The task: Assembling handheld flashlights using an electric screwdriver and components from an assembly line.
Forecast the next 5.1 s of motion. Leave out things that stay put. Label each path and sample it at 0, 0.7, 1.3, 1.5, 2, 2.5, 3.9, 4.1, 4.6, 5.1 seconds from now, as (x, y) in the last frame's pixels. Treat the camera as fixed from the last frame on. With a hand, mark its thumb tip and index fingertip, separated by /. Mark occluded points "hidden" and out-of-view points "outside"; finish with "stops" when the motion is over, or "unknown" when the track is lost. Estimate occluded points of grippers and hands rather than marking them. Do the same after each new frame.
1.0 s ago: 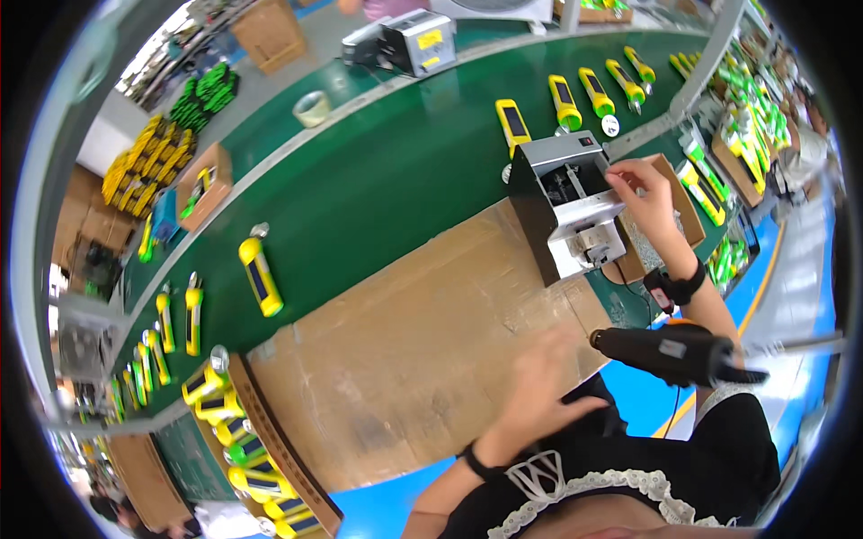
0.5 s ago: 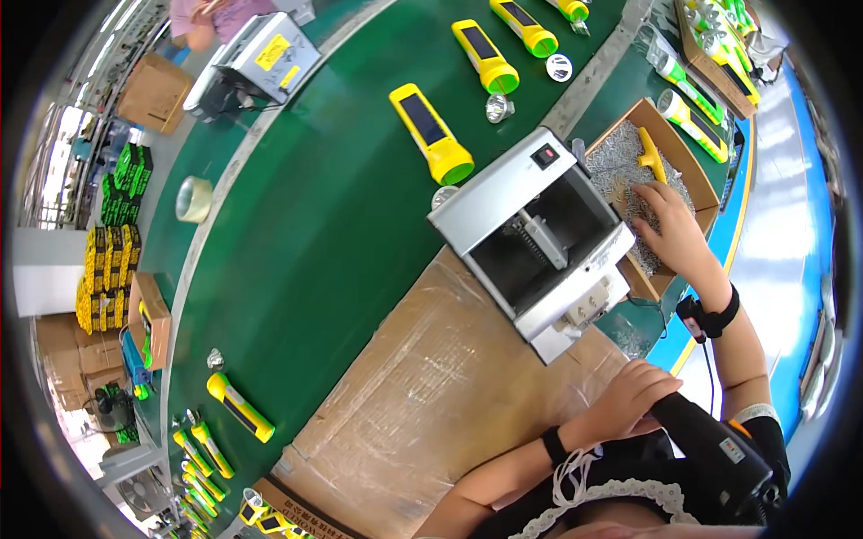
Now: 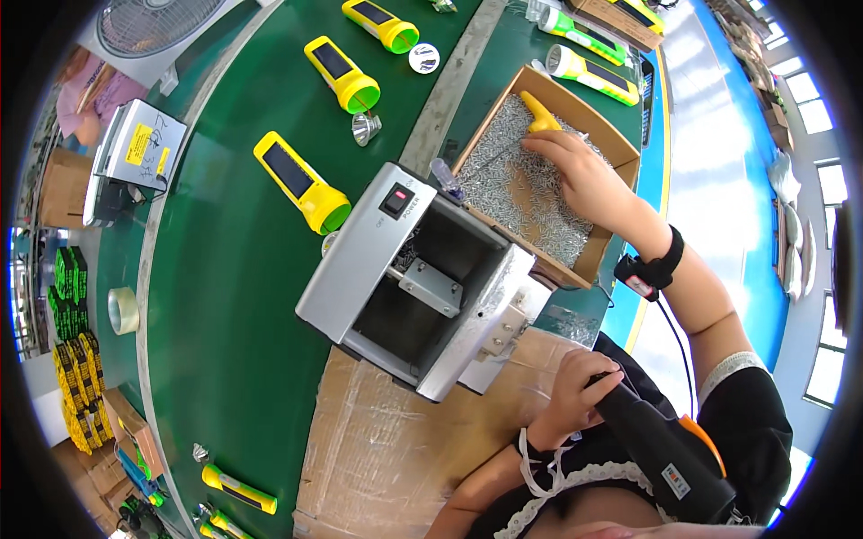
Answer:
black electric screwdriver: (657, 451) (666, 431) (696, 465) (696, 465) (696, 465) (696, 465) (698, 406) (695, 418) (689, 432) (692, 428)
cardboard box of screws: (542, 182) (550, 177) (544, 163) (535, 152) (574, 152) (576, 163) (543, 182) stops
yellow plastic scoop: (539, 115) (600, 156) (591, 164) (603, 156) (649, 146) (658, 156) (591, 198) stops
left hand: (620, 397)/(620, 374) (600, 360)/(597, 344) (584, 298)/(564, 273) (580, 282)/(558, 260) (610, 281)/(589, 239) (624, 295)/(595, 253) (610, 306)/(614, 291) (614, 310)/(616, 297) stops
right hand: (569, 169)/(533, 143) (604, 111)/(603, 112) (581, 138)/(573, 147) (608, 124)/(598, 107) (650, 105)/(647, 87) (661, 111)/(653, 73) (555, 170)/(559, 160) (501, 183)/(492, 166) (463, 208)/(460, 197) (567, 127)/(561, 120)

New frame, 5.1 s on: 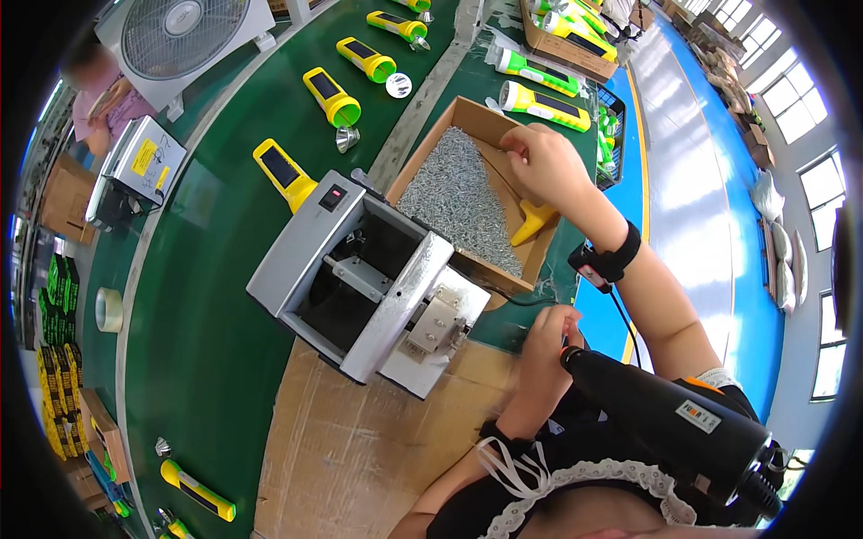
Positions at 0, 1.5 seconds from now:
black electric screwdriver: (670, 422) (676, 393)
right hand: (516, 150)/(511, 146) (490, 135)/(500, 162)

